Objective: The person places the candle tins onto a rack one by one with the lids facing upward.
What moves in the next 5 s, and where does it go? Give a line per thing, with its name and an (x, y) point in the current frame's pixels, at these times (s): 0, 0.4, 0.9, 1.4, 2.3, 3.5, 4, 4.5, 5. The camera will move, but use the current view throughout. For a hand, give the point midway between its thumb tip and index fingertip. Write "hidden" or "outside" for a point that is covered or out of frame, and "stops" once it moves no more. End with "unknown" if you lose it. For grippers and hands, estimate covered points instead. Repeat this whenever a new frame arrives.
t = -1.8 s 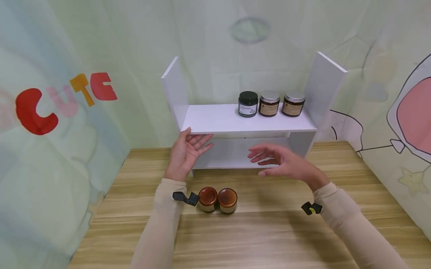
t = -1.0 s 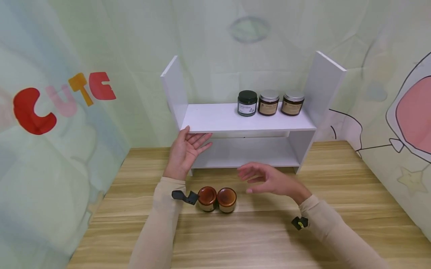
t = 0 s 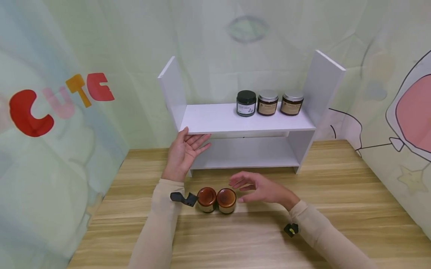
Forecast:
amber candle jar with black lid: (226, 201) (226, 201) (226, 201) (226, 201) (228, 201) (234, 201) (237, 202) (239, 203) (240, 203)
right hand: (227, 189) (225, 192) (217, 197) (214, 200) (215, 200) (225, 198) (230, 199) (233, 201) (233, 201)

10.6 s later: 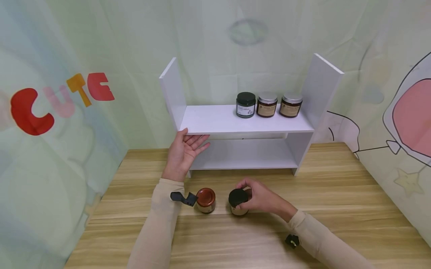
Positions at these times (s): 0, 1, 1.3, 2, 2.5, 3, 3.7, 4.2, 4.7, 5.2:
amber candle jar with black lid: (239, 202) (239, 204) (238, 204) (238, 204) (238, 204) (239, 203) (241, 198) (242, 187) (244, 167) (242, 152)
right hand: (229, 198) (230, 200) (229, 200) (229, 200) (229, 200) (229, 200) (231, 194) (232, 182) (235, 163) (233, 147)

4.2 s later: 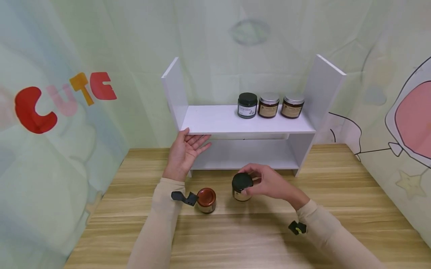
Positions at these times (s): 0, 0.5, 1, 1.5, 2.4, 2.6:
amber candle jar with black lid: (242, 187) (245, 167) (243, 152) (239, 136) (232, 122) (231, 122)
right hand: (233, 182) (236, 163) (234, 147) (230, 130) (222, 117) (221, 117)

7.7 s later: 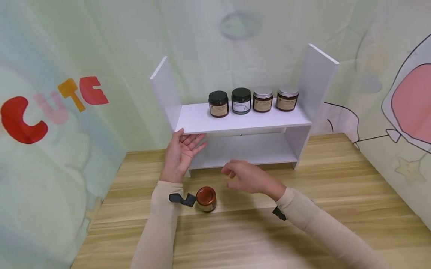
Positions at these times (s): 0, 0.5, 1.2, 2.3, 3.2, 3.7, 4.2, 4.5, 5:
amber candle jar with black lid: (206, 199) (206, 199) (206, 199) (206, 197) (213, 197) (218, 197) (222, 198) (225, 199) (228, 201)
right hand: (216, 178) (212, 182) (197, 195) (195, 198) (203, 197) (208, 196) (213, 197) (215, 198) (216, 198)

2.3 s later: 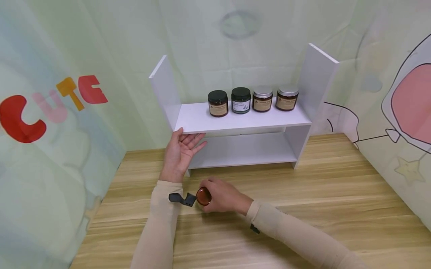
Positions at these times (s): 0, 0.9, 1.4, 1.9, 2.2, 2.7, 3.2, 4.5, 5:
amber candle jar with black lid: (205, 197) (213, 197) (217, 197) (221, 198) (224, 199) (227, 200) (226, 199) (228, 199) (229, 198)
right hand: (195, 198) (202, 196) (208, 195) (212, 196) (214, 198) (215, 197) (213, 198) (216, 198) (218, 197)

